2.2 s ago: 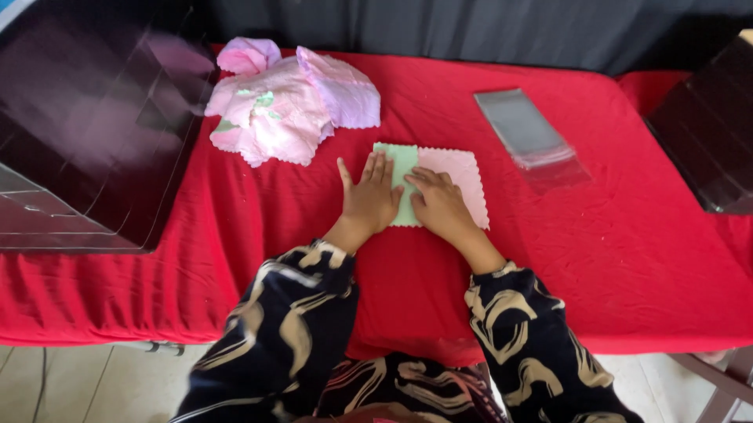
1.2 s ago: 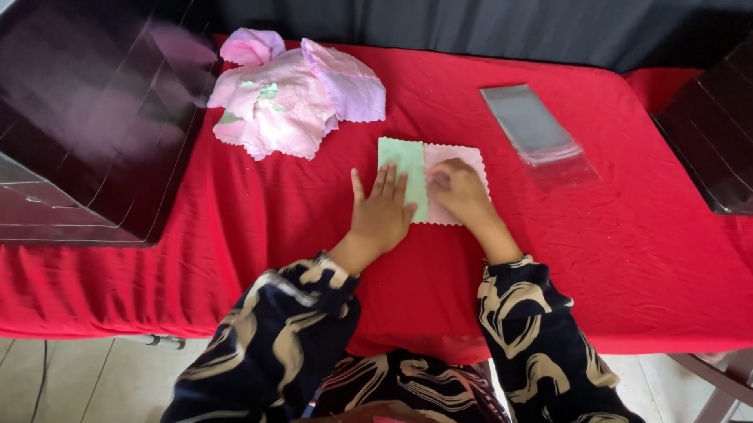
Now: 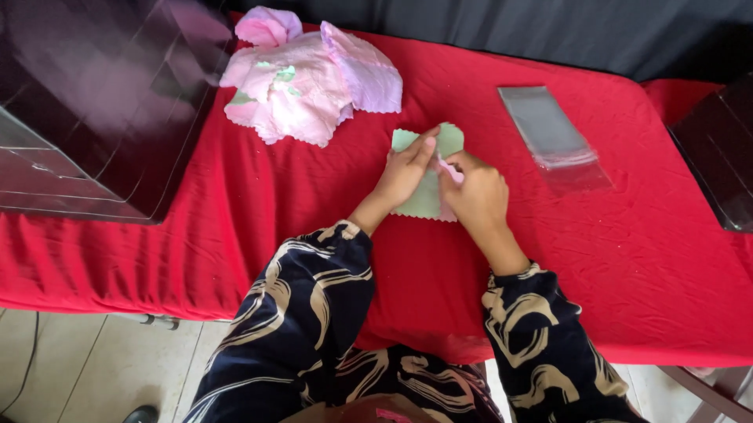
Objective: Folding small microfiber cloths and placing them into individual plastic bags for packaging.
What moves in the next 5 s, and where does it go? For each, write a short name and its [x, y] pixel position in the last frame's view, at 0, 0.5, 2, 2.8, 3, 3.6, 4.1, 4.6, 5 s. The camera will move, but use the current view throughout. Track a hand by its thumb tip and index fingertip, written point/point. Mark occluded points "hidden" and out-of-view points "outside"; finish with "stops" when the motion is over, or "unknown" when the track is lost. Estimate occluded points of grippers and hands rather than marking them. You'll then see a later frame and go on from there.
green and pink microfiber cloth: [428, 173] [424, 169] [420, 173] [419, 171] [421, 174] [417, 174] [418, 173] [419, 169] [419, 156]
left hand: [432, 137]/[440, 130] [422, 125]/[423, 135] [412, 203]/[409, 160] [416, 204]/[409, 159] [415, 205]/[407, 161] [403, 157]/[393, 135] [381, 198]/[403, 191] [401, 184]/[405, 177] [393, 169]/[400, 163]
right hand: [443, 174]/[449, 166] [413, 196]/[416, 191] [414, 160]/[428, 146] [425, 177]/[439, 158] [427, 155]/[443, 137] [410, 188]/[411, 162] [448, 185]/[428, 189] [443, 205]/[426, 185] [433, 184]/[433, 179]

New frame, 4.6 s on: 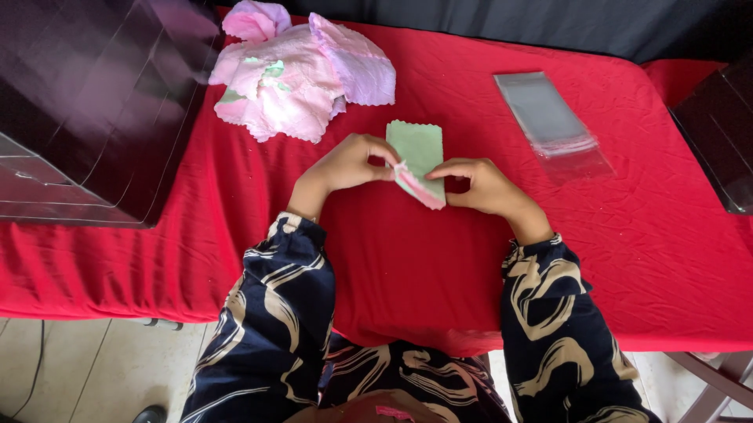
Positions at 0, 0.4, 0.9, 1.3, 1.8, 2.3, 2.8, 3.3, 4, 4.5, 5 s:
green and pink microfiber cloth: [416, 162] [416, 150] [419, 143] [412, 155] [411, 152] [410, 150] [425, 153] [427, 155] [430, 137] [422, 161] [419, 160]
left hand: [398, 178]/[402, 172] [389, 164]/[397, 157] [397, 148]/[400, 140] [395, 155]/[397, 140] [388, 161]/[388, 135] [390, 154]/[376, 127] [442, 180]/[436, 151] [414, 157]/[388, 132] [424, 138]/[407, 122] [400, 154]/[403, 126] [401, 145]/[399, 134]
right hand: [442, 198]/[424, 179] [431, 178]/[431, 172] [436, 150]/[449, 142] [435, 164]/[425, 142] [430, 160]/[422, 140] [430, 153]/[438, 150] [440, 154]/[445, 129] [445, 157]/[465, 145] [449, 141]/[455, 130] [441, 157]/[450, 152] [435, 147]/[438, 134]

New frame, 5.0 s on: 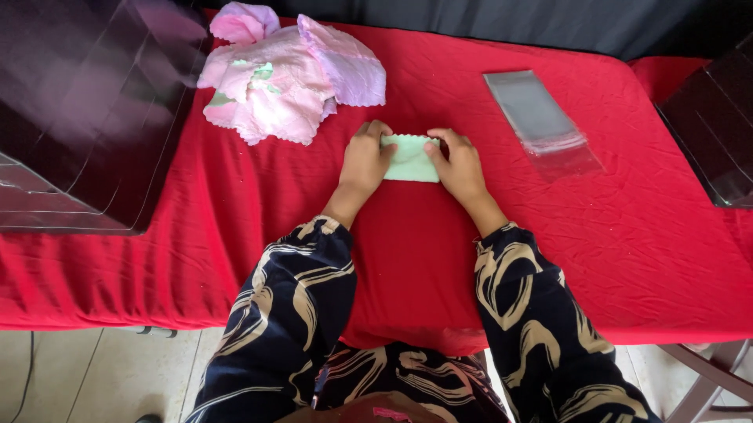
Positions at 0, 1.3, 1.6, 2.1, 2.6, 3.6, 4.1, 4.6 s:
green and pink microfiber cloth: [411, 159] [429, 136] [414, 161] [416, 161] [416, 162] [416, 158] [421, 144] [415, 151]
left hand: [393, 144]/[390, 133] [404, 131]/[417, 125] [386, 180]/[403, 183] [413, 195]/[412, 189] [415, 198]/[413, 194] [387, 168]/[392, 166] [398, 151]/[388, 134] [400, 167]/[402, 160]
right hand: [426, 146]/[429, 133] [446, 137]/[445, 131] [448, 182]/[433, 176] [447, 144]/[448, 139] [440, 134]/[444, 132] [442, 190]/[426, 168] [437, 149]/[446, 137] [436, 151]/[451, 145]

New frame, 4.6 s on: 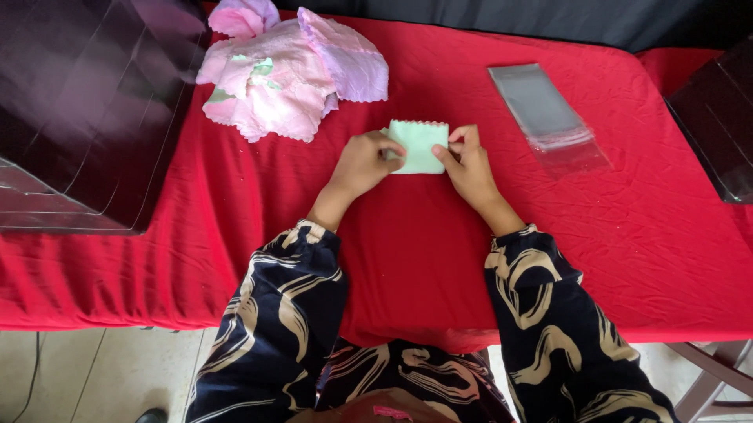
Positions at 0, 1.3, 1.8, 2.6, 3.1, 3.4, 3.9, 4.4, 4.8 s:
green and pink microfiber cloth: [418, 147] [417, 150] [415, 148] [419, 148] [414, 148] [414, 146] [474, 111] [417, 185] [418, 192]
clear plastic bag: hidden hidden [544, 113] [399, 135] [389, 141] [390, 140] [394, 136] stops
left hand: [402, 163]/[405, 156] [420, 158]/[419, 124] [432, 181]/[433, 154] [410, 136]/[426, 110] [401, 153]/[390, 132] [397, 153]/[392, 133] [402, 164]/[399, 145] [391, 162]/[394, 155] [391, 153]/[397, 154]
right hand: [439, 147]/[454, 140] [436, 142]/[448, 130] [516, 130]/[525, 122] [432, 163]/[415, 150] [433, 148]/[442, 142] [427, 151]/[440, 140] [469, 127]/[488, 112] [427, 189]/[412, 178] [435, 196]/[414, 190]

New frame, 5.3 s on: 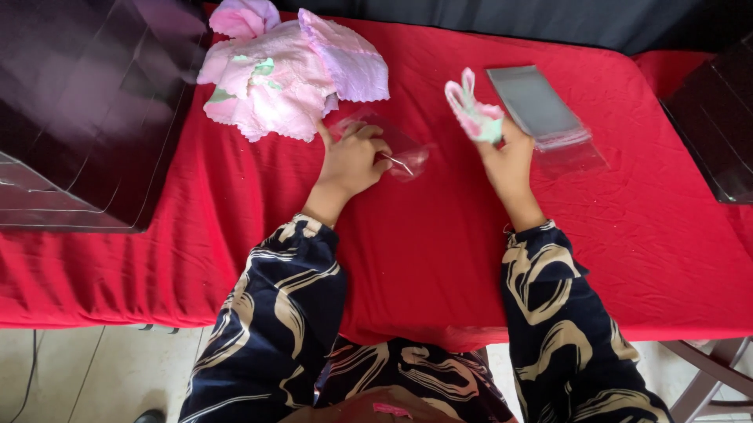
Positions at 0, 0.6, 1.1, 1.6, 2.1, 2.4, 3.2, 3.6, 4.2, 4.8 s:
green and pink microfiber cloth: [474, 110] [446, 139] [475, 126] [482, 122] [451, 133] [410, 179] [412, 175] [411, 172] [407, 173] [403, 165]
clear plastic bag: [386, 146] [383, 141] [392, 157] [352, 165] [388, 150] [386, 138] [386, 140] [384, 137] stops
left hand: [382, 162]/[389, 156] [366, 159]/[384, 145] [382, 140]/[399, 137] [376, 146]/[358, 136] [389, 156]/[388, 149] [388, 163]/[385, 158] [384, 153]/[384, 152] [380, 164]/[383, 152] [383, 154]/[387, 150] [370, 166]/[367, 145]
right hand: [466, 134]/[470, 124] [443, 148]/[442, 136] [491, 113]/[475, 118] [502, 111]/[487, 115] [453, 137]/[451, 120] [421, 193]/[400, 170] [435, 184]/[414, 170] [435, 184]/[405, 166] [431, 183]/[401, 161] [421, 193]/[403, 163]

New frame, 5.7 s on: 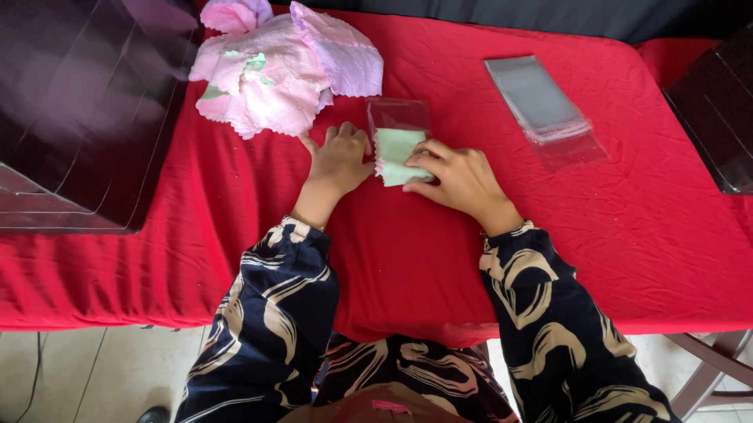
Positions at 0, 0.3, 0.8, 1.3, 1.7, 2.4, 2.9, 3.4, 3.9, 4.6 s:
green and pink microfiber cloth: [401, 156] [407, 145] [406, 142] [407, 136] [404, 135] [406, 130] [406, 130] [420, 128] [408, 165] [448, 130]
clear plastic bag: [400, 137] [406, 138] [405, 135] [407, 137] [403, 136] [406, 142] [407, 143] [420, 128] [407, 151] [459, 109]
left hand: [373, 168]/[365, 157] [383, 172]/[368, 157] [381, 175]/[367, 155] [381, 177]/[388, 138] [400, 178]/[397, 141] [383, 154]/[394, 136] [366, 161]/[377, 158] [389, 127]/[389, 123] [380, 118]/[383, 113] [406, 164]/[411, 133]
right hand: [410, 183]/[413, 165] [416, 162]/[422, 153] [413, 168]/[420, 162] [419, 162]/[431, 150] [414, 160]/[422, 140] [426, 155]/[421, 143] [447, 160]/[437, 153] [455, 126]/[458, 123] [438, 138]/[439, 132] [502, 107]/[498, 104]

